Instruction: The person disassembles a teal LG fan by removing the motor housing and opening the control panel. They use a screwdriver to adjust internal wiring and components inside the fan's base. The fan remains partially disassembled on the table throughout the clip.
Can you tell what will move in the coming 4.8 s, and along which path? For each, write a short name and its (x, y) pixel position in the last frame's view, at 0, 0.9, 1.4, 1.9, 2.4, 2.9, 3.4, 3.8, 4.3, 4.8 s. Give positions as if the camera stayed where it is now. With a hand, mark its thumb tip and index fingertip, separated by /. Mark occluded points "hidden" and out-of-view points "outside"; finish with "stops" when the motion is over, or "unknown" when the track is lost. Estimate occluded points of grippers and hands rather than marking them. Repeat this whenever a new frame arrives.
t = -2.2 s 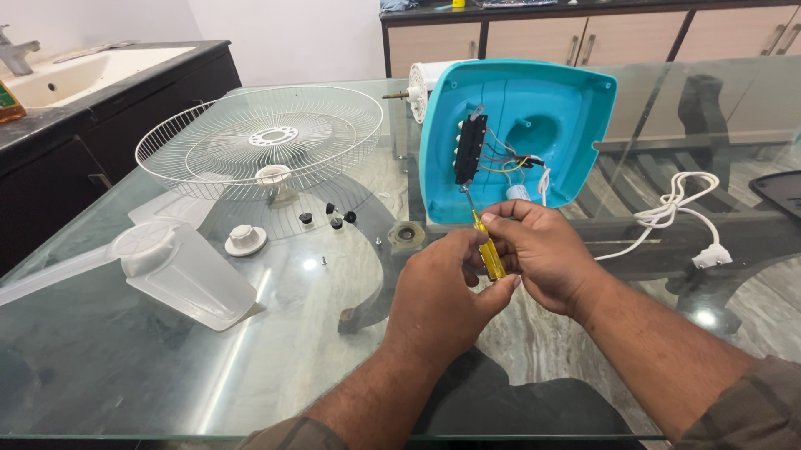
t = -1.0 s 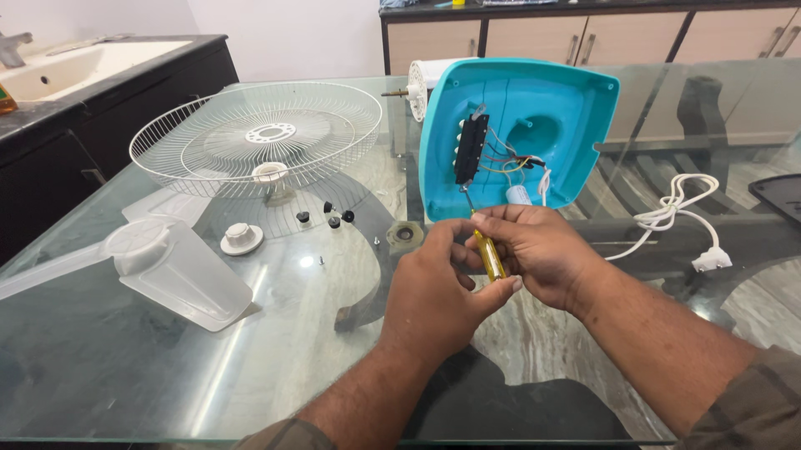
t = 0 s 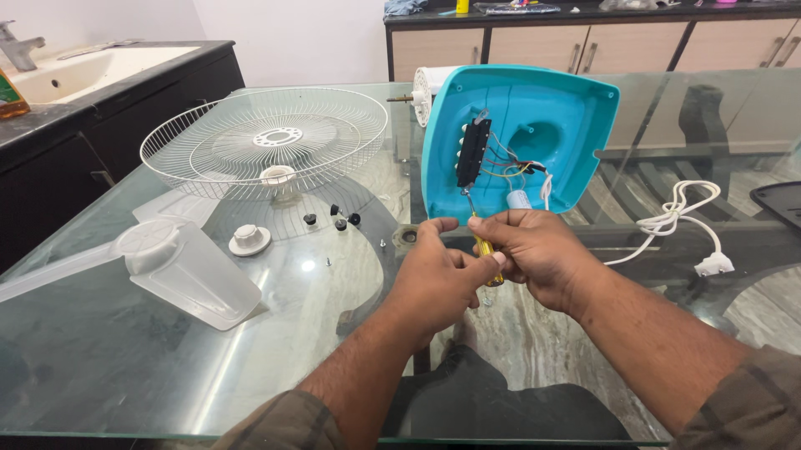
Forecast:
yellow-handled screwdriver: (481, 239) (475, 243) (483, 242) (482, 214) (495, 222) (496, 217) (494, 225) (497, 218) stops
left hand: (500, 259)/(450, 228) (501, 257)/(445, 225) (433, 198)/(395, 154) (447, 224)/(424, 175) (443, 213)/(424, 177) (451, 224)/(418, 171) stops
right hand: (477, 220)/(479, 237) (471, 227)/(472, 245) (474, 224)/(473, 228) (487, 219)/(485, 222) (499, 202)/(494, 215) (491, 218)/(500, 213) (493, 207)/(491, 221) (486, 226)/(500, 221) (496, 207)/(495, 219) (489, 219)/(504, 220)

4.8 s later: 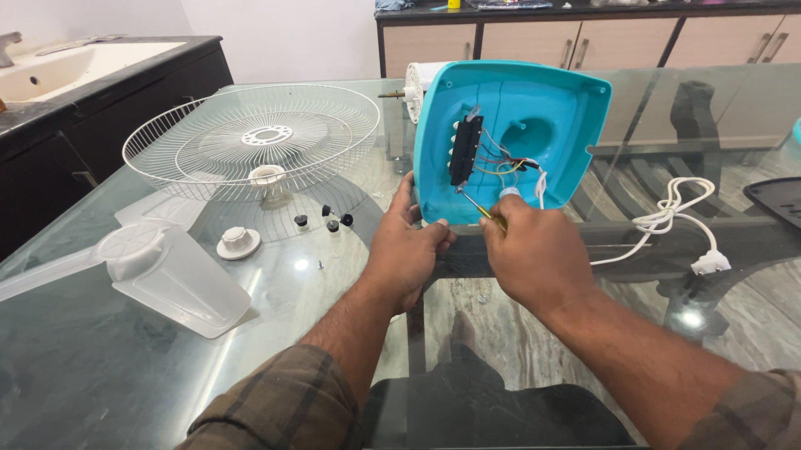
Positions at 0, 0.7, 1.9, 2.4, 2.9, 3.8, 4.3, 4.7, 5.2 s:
left hand: (448, 228)/(414, 172) (449, 226)/(423, 170) (451, 226)/(420, 170) (450, 225)/(423, 173) (449, 224)/(422, 173) (453, 226)/(432, 175) (452, 225)/(422, 178) (457, 229)/(430, 174) (454, 228)/(431, 178)
right hand: (484, 220)/(498, 221) (486, 214)/(486, 213) (480, 218)/(488, 219) (484, 216)/(489, 216) (493, 212)/(490, 219) (496, 208)/(497, 217) (486, 219)/(490, 212) (488, 209)/(484, 212) (485, 216)/(489, 209)

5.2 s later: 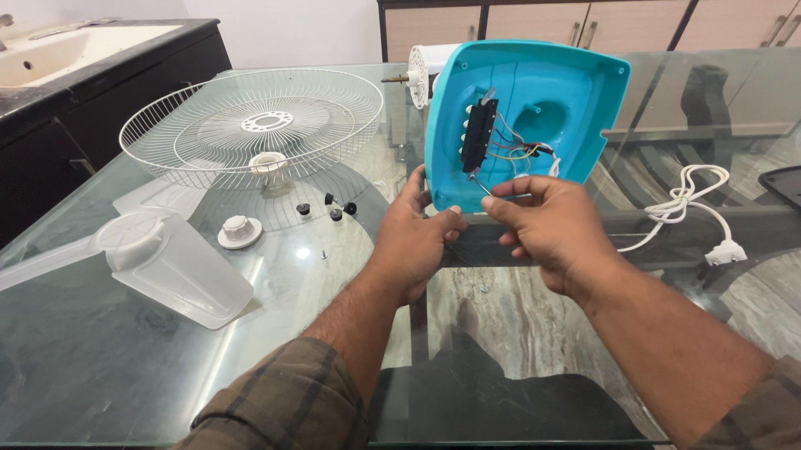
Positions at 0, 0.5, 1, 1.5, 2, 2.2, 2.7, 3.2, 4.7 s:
yellow-handled screwdriver: (492, 196) (488, 192) (489, 193) (493, 202) (481, 199) (490, 211) (487, 195) (484, 197) (619, 162)
small metal screw: (472, 175) (471, 172) (467, 173) (464, 173) (464, 173) (464, 170) (465, 173) (465, 173) (455, 170)
left hand: (459, 215)/(434, 163) (457, 210)/(434, 162) (455, 207)/(431, 159) (458, 208)/(419, 152) (461, 210)/(427, 153) (460, 199)/(425, 154) (457, 199)/(420, 156) (460, 205)/(422, 156) (437, 207)/(389, 162)
right hand: (491, 202)/(495, 195) (490, 200)/(492, 200) (488, 200)/(492, 195) (489, 212)/(487, 195) (481, 206)/(480, 200) (490, 192)/(485, 197) (490, 206)/(492, 202) (487, 195)/(482, 201) (609, 163)/(624, 156)

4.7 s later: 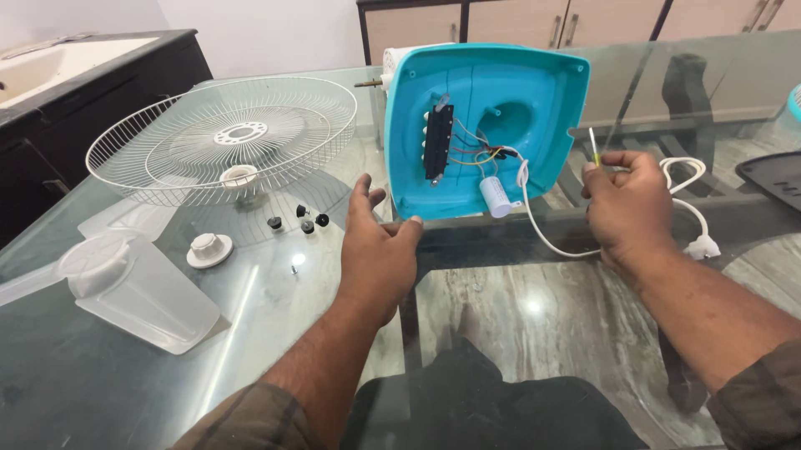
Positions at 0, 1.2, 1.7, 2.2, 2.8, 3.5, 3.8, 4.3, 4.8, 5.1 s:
yellow-handled screwdriver: (598, 164) (589, 175) (595, 166) (498, 252) (507, 228) (519, 130) (495, 124) (494, 133) (512, 191) (512, 138)
small metal screw: (294, 270) hidden hidden (457, 240) (469, 220) (478, 121) (455, 120) (453, 127) (469, 182) (465, 134)
left hand: (415, 221)/(364, 177) (286, 281)/(283, 262) (329, 265)/(325, 262) (458, 244)/(462, 253) (457, 240)/(460, 239) (405, 197)/(364, 146) (402, 199)/(370, 117) (415, 206)/(381, 138) (435, 234)/(426, 200) (403, 221)/(369, 179)
right hand: (588, 165)/(603, 157) (563, 182)/(567, 181) (567, 166)/(577, 176) (466, 255)/(466, 231) (477, 230)/(481, 218) (492, 118)/(479, 130) (466, 117)/(457, 131) (467, 125)/(462, 133) (469, 185)/(473, 189) (469, 138)/(470, 145)

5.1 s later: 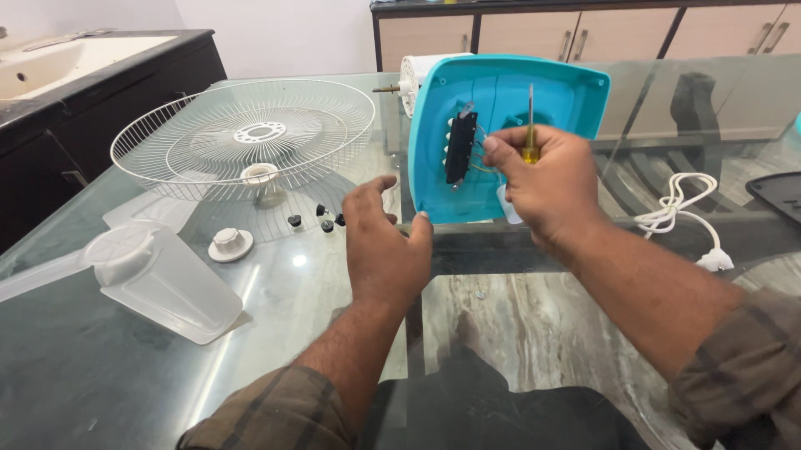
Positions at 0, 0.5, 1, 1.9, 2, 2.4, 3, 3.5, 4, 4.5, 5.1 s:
yellow-handled screwdriver: (531, 144) (518, 106) (514, 102) (501, 105) (500, 108) (496, 105) (488, 103) (506, 118) (500, 174) (490, 153) (512, 147)
small metal screw: (486, 138) (472, 102) (469, 105) hidden hidden hidden hidden hidden (463, 99) stops
left hand: (420, 220)/(388, 177) (430, 219)/(398, 183) (430, 222)/(398, 187) (432, 223)/(400, 189) (433, 222)/(401, 187) (432, 224)/(401, 190) (432, 225)/(402, 191) (431, 223)/(402, 191) (427, 220)/(395, 184) (478, 191)/(456, 150) (474, 138)/(470, 119)
right hand: (489, 142)/(489, 148) (475, 107)/(477, 114) (473, 109)/(475, 112) (469, 109)/(475, 108) (468, 112)/(474, 107) (470, 107)/(478, 115) (466, 96)/(486, 129) (474, 111)/(494, 145) (496, 149)/(482, 157) (501, 143)/(482, 142) (507, 138)/(495, 121)

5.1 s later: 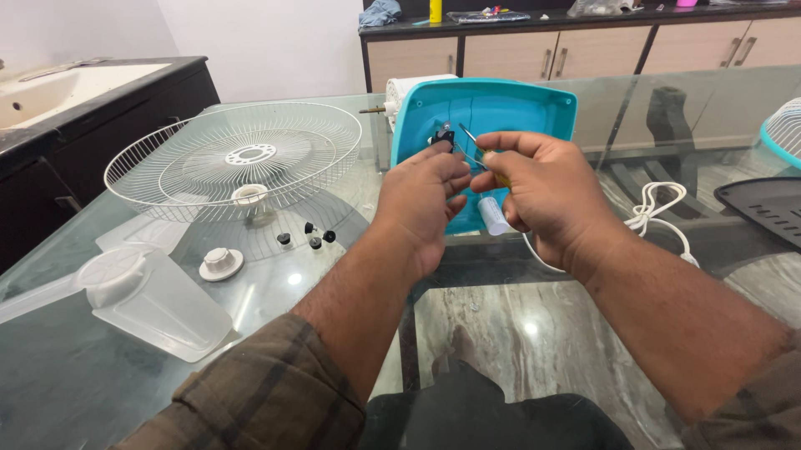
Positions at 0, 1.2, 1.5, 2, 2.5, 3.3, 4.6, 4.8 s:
yellow-handled screwdriver: (496, 169) (478, 158) (482, 164) (478, 156) (485, 166) (468, 167) (468, 161) (469, 153)
left hand: (460, 161)/(457, 143) (453, 142)/(466, 141) (459, 161)/(448, 161) (510, 201)/(485, 159) (495, 182)/(484, 156) (505, 183)/(476, 149) (490, 189)/(455, 128) (486, 182)/(465, 154)
right hand: (491, 161)/(480, 145) (476, 163)/(465, 150) (478, 141)/(462, 152) (486, 141)/(443, 149) (492, 131)/(464, 161) (477, 143)/(453, 154) (487, 148)/(458, 163) (495, 145)/(455, 159)

